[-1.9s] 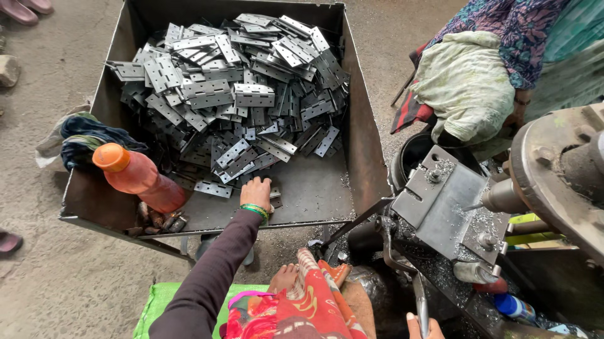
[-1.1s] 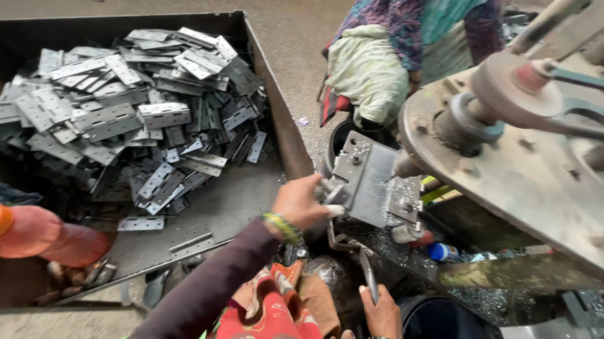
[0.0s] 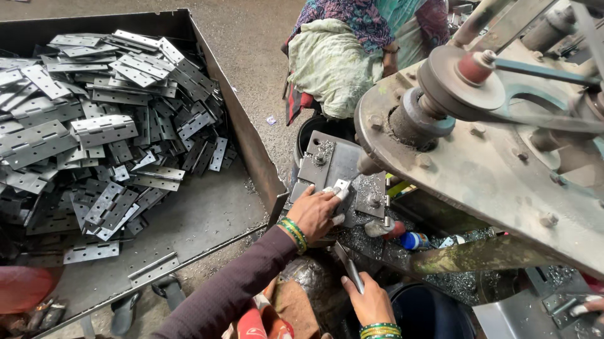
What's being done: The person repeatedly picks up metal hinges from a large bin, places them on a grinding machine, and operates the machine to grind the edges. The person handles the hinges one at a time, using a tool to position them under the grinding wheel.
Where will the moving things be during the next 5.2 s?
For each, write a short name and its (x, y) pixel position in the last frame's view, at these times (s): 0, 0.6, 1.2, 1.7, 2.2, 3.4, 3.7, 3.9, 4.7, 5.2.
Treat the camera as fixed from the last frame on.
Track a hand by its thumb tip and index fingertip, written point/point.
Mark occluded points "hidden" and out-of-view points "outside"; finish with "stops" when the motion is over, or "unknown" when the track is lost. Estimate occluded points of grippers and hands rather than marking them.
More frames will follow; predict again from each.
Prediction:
steel hinge: (340, 191) (342, 197) (342, 190) (344, 194) (344, 191) (346, 173) (347, 176) (347, 173) (349, 168) (348, 223)
metal machine lever handle: (350, 268) (350, 267) (347, 269) (350, 269) (341, 274) (345, 273) (347, 270) (340, 277) (342, 276) (353, 273)
left hand: (339, 218)/(341, 199) (327, 217)/(337, 206) (340, 215)/(335, 192) (336, 220)/(336, 193) (330, 212)/(333, 193) (339, 193)/(339, 174) (339, 195)/(340, 178) (341, 193)/(341, 174) (342, 185)/(342, 163) (333, 235)/(341, 224)
right hand: (345, 278)/(355, 286) (346, 278)/(355, 284) (345, 282)/(354, 289) (348, 279)/(359, 289) (338, 283)/(348, 289) (341, 278)/(351, 292) (345, 280)/(355, 289) (334, 286)/(341, 297) (338, 286)/(346, 293) (349, 279)/(358, 287)

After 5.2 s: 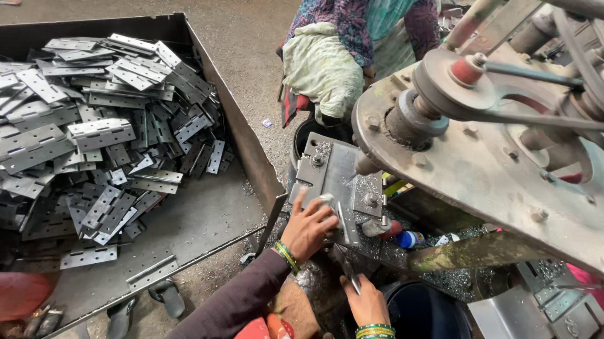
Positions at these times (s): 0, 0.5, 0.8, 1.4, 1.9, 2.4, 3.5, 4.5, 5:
steel hinge: (342, 220) (340, 195) (339, 196) (339, 194) (334, 191) (337, 185) (339, 167) hidden hidden
steel hinge: (152, 272) (152, 272) (152, 272) (152, 272) (152, 272) (152, 272) (152, 272) (152, 272) (157, 254)
metal machine lever handle: (348, 271) (347, 273) (345, 269) (339, 275) (332, 278) (332, 278) (341, 270) (347, 276) (344, 267)
left hand: (327, 233)/(335, 221) (341, 232)/(345, 214) (341, 215)/(335, 187) (331, 226)/(329, 194) (328, 220)/(327, 193) (330, 203)/(328, 185) (329, 186)/(330, 175) (296, 231)/(306, 216) (164, 259)/(151, 236)
right hand: (344, 277)/(353, 285) (341, 277)/(351, 281) (341, 278)/(352, 285) (332, 286)/(342, 290) (326, 288)/(335, 301) (327, 287)/(341, 295) (338, 285)/(349, 296) (340, 282)/(347, 282) unknown

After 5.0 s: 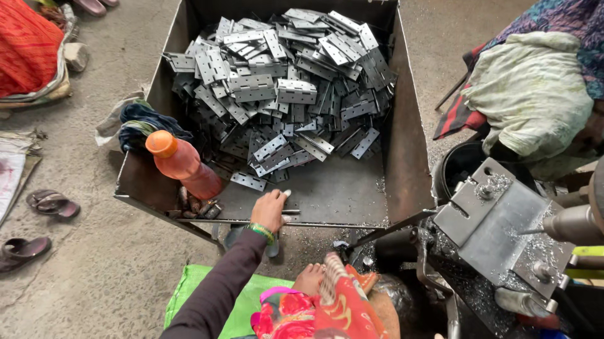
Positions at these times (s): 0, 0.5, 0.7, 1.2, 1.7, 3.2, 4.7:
steel hinge: (287, 214) (292, 209) (313, 210) (490, 232) (503, 249) (518, 222) (523, 216)
metal machine lever handle: (449, 334) (449, 323) (446, 325) (443, 327) (456, 323) (434, 325) (439, 327)
left hand: (287, 219)/(287, 196) (289, 212)/(291, 199) (311, 212)/(310, 199) (475, 245)/(481, 218) (477, 273)/(483, 232) (477, 235)/(492, 219) (491, 225)/(496, 220)

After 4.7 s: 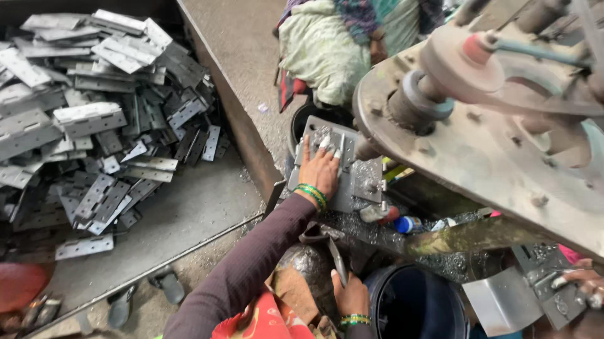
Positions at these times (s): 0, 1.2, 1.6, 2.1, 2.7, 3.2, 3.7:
steel hinge: (342, 152) (339, 205) (346, 170) (341, 186) (335, 176) (339, 167) (339, 159)
left hand: (333, 166)/(335, 161) (326, 221)/(334, 201) (343, 191)/(344, 176) (341, 206)/(333, 176) (334, 200)/(331, 173) (334, 193)/(332, 171) (327, 178)/(332, 161)
right hand: (334, 271)/(342, 281) (341, 266)/(351, 271) (342, 265)/(353, 280) (339, 265)/(349, 270) (327, 273)/(338, 284) (328, 273)/(340, 284) (333, 272)/(345, 281)

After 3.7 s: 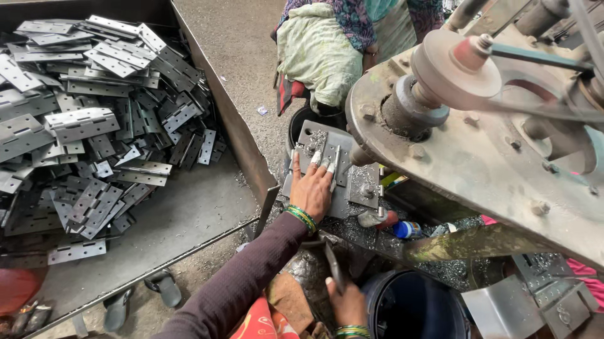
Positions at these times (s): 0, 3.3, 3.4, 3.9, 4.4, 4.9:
steel hinge: hidden (207, 217) (216, 213) (222, 210) (222, 199) (333, 192)
metal machine lever handle: (334, 266) (348, 255) (350, 258) (347, 261) (341, 266) (339, 265)
left hand: (324, 182)/(329, 166) (200, 218)/(184, 207) (206, 213)/(198, 203) (216, 211)/(217, 198) (218, 201)/(214, 188) (327, 224)/(338, 201)
right hand: (331, 277)/(343, 287) (338, 269)/(345, 269) (339, 270)/(346, 270) (341, 275)/(347, 275) (336, 280)/(343, 281) (334, 279)/(343, 280)

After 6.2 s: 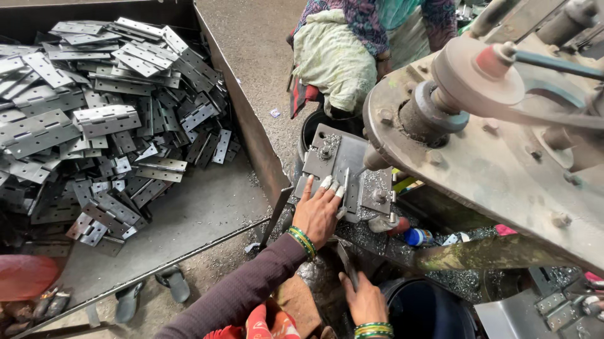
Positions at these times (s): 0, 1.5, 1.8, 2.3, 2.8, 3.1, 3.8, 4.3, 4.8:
steel hinge: (347, 188) (348, 176) (348, 168) (350, 162) (352, 155) (348, 186) (337, 187) (349, 193) (349, 190)
left hand: (333, 211)/(339, 186) (330, 197)/(339, 179) (335, 185)/(342, 170) (338, 180)/(342, 170) (345, 172)/(347, 154) (347, 221)/(342, 181) (347, 224)/(352, 203) (343, 220)/(339, 186) (343, 217)/(340, 185)
right hand: (342, 276)/(357, 278) (335, 276)/(340, 281) (347, 272)/(357, 279) (346, 277)/(350, 278) (336, 280)/(340, 279) (344, 273)/(351, 277) (342, 273)/(353, 282) (352, 265)/(359, 277) (345, 273)/(349, 280)

